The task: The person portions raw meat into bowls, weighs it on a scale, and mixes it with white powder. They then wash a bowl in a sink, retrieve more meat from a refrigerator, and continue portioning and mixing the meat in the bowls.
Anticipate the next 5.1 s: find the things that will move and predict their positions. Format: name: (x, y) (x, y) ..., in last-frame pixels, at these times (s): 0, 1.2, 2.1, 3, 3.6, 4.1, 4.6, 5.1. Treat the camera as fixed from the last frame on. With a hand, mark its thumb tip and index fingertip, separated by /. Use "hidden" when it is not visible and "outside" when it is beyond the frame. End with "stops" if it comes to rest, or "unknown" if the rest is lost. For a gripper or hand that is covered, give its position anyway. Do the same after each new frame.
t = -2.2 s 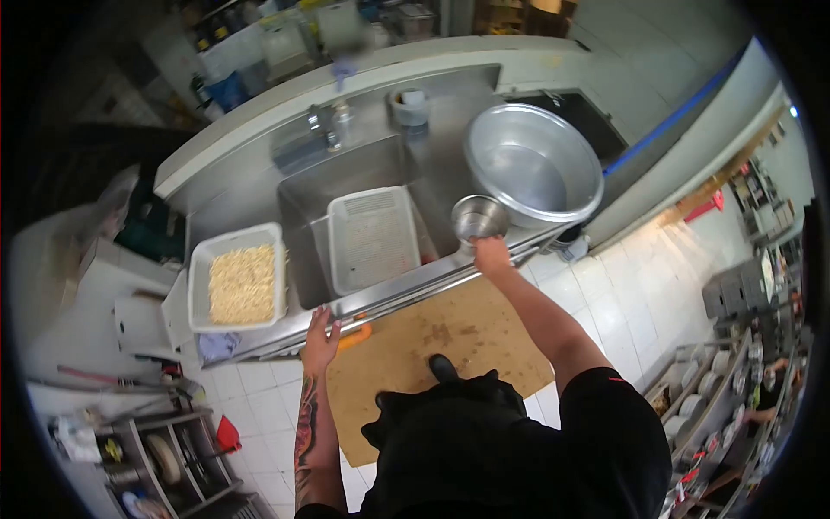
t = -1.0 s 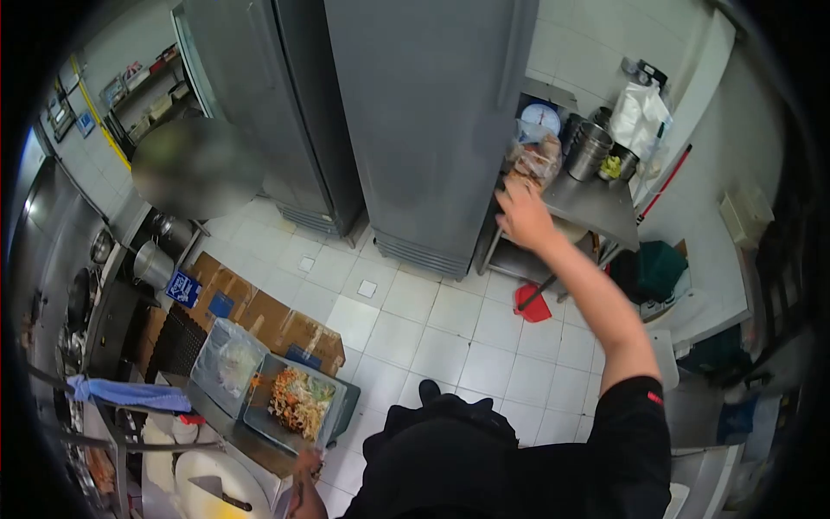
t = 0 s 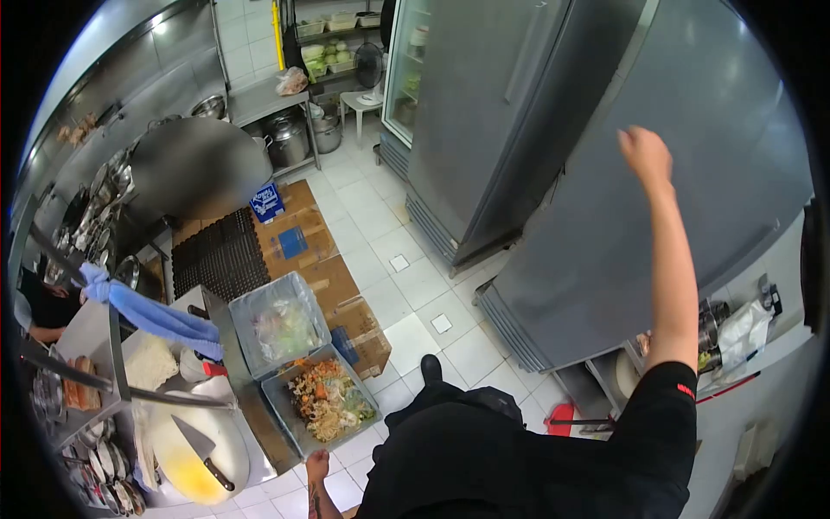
grey refrigerator door: (477, 110) (375, 102) (330, 176) stops
clear plastic bag of red meat: hidden hidden hidden (440, 176) (446, 187) (442, 174) (410, 191) (402, 162)
left hand: (326, 446)/(323, 446) (325, 114)/(336, 125) (312, 181)/(315, 196) (435, 184)/(438, 176) (449, 184)/(447, 173) (439, 179)/(436, 173) (404, 192)/(400, 189) (385, 152)/(380, 150)
right hand: (625, 132)/(632, 137) (371, 156)/(377, 156) (442, 177)/(442, 187) (460, 160)/(454, 161) (459, 163)/(452, 165) (466, 172)/(461, 173) (441, 175)/(451, 163) (412, 154)/(404, 160)

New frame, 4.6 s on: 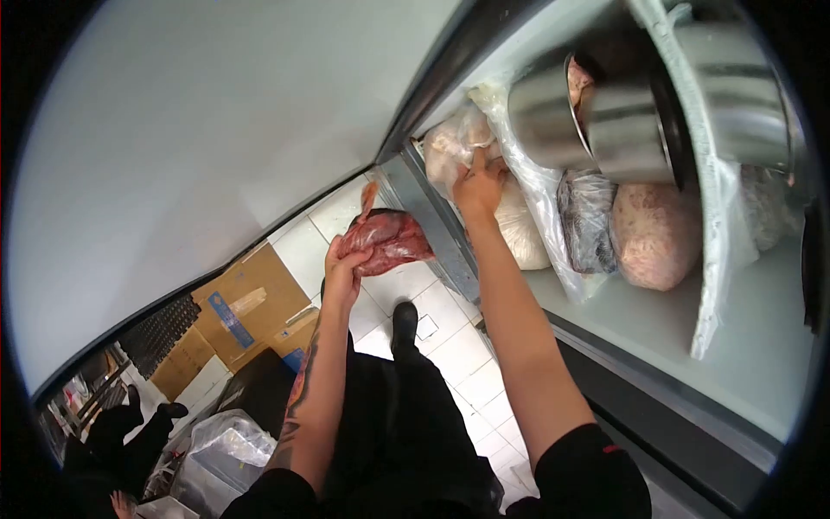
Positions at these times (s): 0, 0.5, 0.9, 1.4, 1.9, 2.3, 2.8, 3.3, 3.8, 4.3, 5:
grey refrigerator door: (195, 136) (195, 136) (137, 49) hidden hidden hidden hidden hidden hidden hidden hidden
clear plastic bag of red meat: (385, 241) (370, 386) (450, 415) (432, 497) outside outside outside outside outside outside outside
left hand: (370, 248)/(359, 235) (305, 417)/(275, 359) unknown
right hand: (461, 163)/(491, 136) (407, 351)/(369, 308) (482, 408)/(447, 387) (454, 499)/(427, 485) outside outside outside outside outside outside outside

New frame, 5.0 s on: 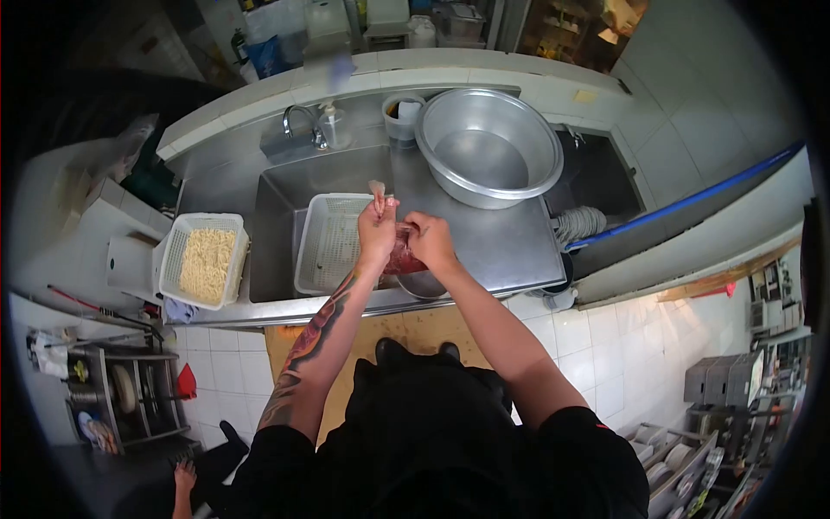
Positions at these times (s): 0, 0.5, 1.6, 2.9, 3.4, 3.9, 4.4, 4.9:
clear plastic bag of red meat: (403, 252) (423, 250) (417, 227) (434, 246) (443, 240) (433, 229) (433, 235) (422, 252)
left hand: (390, 195)/(394, 199) (419, 224)/(413, 218) (395, 184)/(391, 188) (431, 228)/(434, 237) (445, 241)/(439, 237) (427, 212)/(432, 208) (427, 224)/(423, 210) (419, 238)/(417, 237)
right hand: (412, 225)/(405, 216) (434, 223)/(427, 210) (453, 242)/(445, 223) (449, 237)/(439, 231) (452, 225)/(452, 226) (444, 237)/(446, 231) (445, 226)/(437, 227) (460, 235)/(451, 234)

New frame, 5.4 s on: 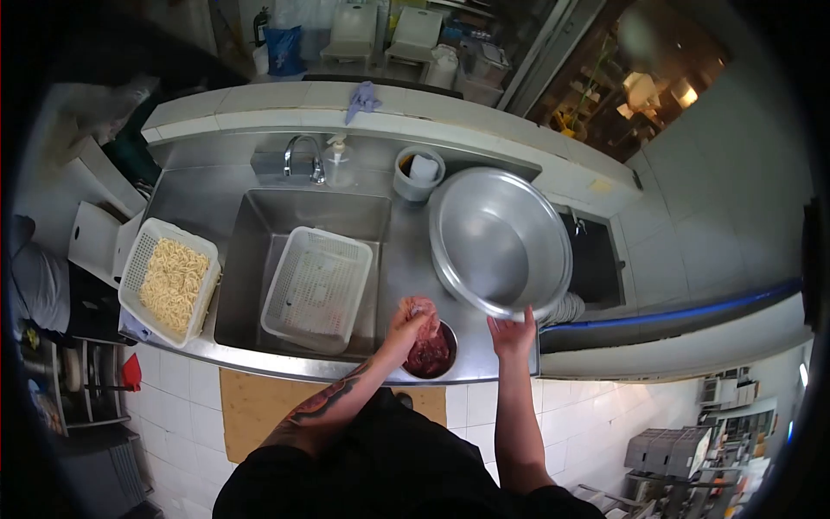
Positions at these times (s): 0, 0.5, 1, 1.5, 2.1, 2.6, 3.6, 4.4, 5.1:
small straight-sided steel pot: (429, 350) (429, 350) (429, 350) (429, 350) (429, 350) (425, 344) (533, 410) outside outside
clear plastic bag of red meat: (419, 314) (353, 366) outside hidden hidden hidden hidden hidden hidden
left hand: (429, 308)/(429, 302) (326, 339)/(354, 343) outside outside (254, 408)/(246, 389) (419, 346)/(429, 330) (545, 411)/(558, 404) (628, 498)/(629, 497) outside
right hand: (531, 300)/(509, 297) (454, 320)/(453, 315) (398, 349)/(394, 351) (382, 394)/(383, 386) (449, 358)/(450, 356) (442, 359)/(448, 359) (529, 419)/(530, 415) outside outside

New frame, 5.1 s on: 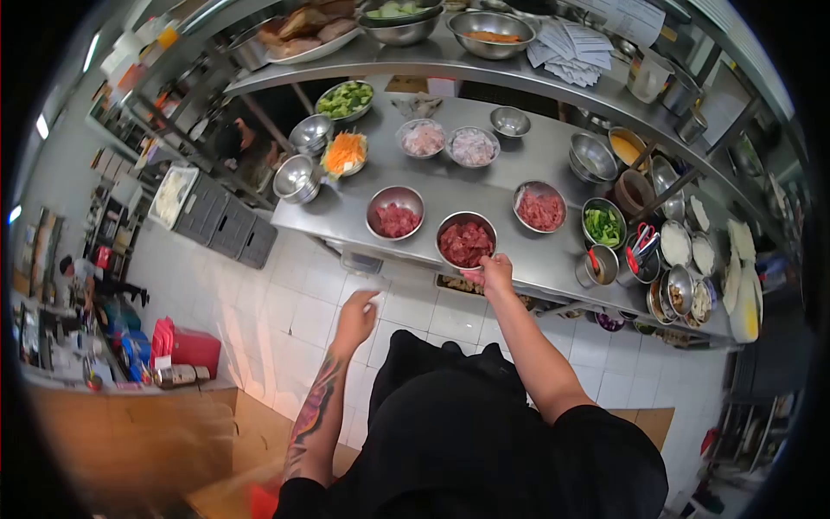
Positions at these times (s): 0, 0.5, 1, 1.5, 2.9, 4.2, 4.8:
small straight-sided steel pot: (466, 241) (454, 221) (456, 215) (454, 211) (375, 234) (210, 150) (205, 135)
round steel bowl of sliced red meat: (394, 213) (394, 213) (394, 213) (394, 213) (316, 244) (133, 129) (158, 103)
handful of red meat pieces: hidden (468, 219) (455, 198) (405, 194) hidden hidden hidden
left hand: (374, 305)/(378, 291) (454, 231)/(471, 227) (456, 205)/(460, 194) (406, 205)/(410, 193) (292, 250)/(295, 249) (127, 140)/(131, 140) (143, 112)/(146, 113)
right hand: (482, 254)/(488, 254) (472, 241)/(477, 242) (475, 230)/(479, 232) (475, 230)/(477, 232) (379, 253)/(384, 247) (220, 148)/(221, 146) (215, 130)/(216, 128)

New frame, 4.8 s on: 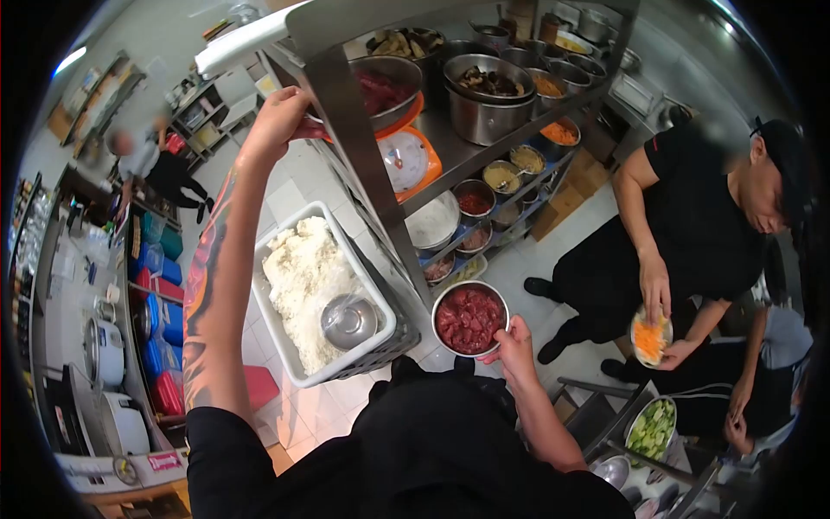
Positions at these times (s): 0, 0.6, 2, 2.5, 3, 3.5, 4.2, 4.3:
small straight-sided steel pot: (469, 319) (445, 305) hidden hidden hidden hidden hidden hidden
round steel bowl of sliced red meat: (376, 93) (381, 93) (249, 340) (277, 383) (329, 329) (471, 313) (487, 298) (483, 289)
left hand: (313, 91)/(323, 97) (293, 78)/(300, 96) (237, 367)/(237, 373) (270, 407)/(270, 409) (305, 350)/(296, 358) (419, 291)/(412, 280) (449, 224)/(444, 228) (447, 222)/(442, 227)
right hand: (497, 329)/(501, 325) (477, 314)/(481, 310) (452, 241)/(451, 240) (441, 235)/(438, 236) (457, 272)/(452, 274) (470, 332)/(470, 317) (498, 313)/(502, 294) (494, 304)/(498, 285)

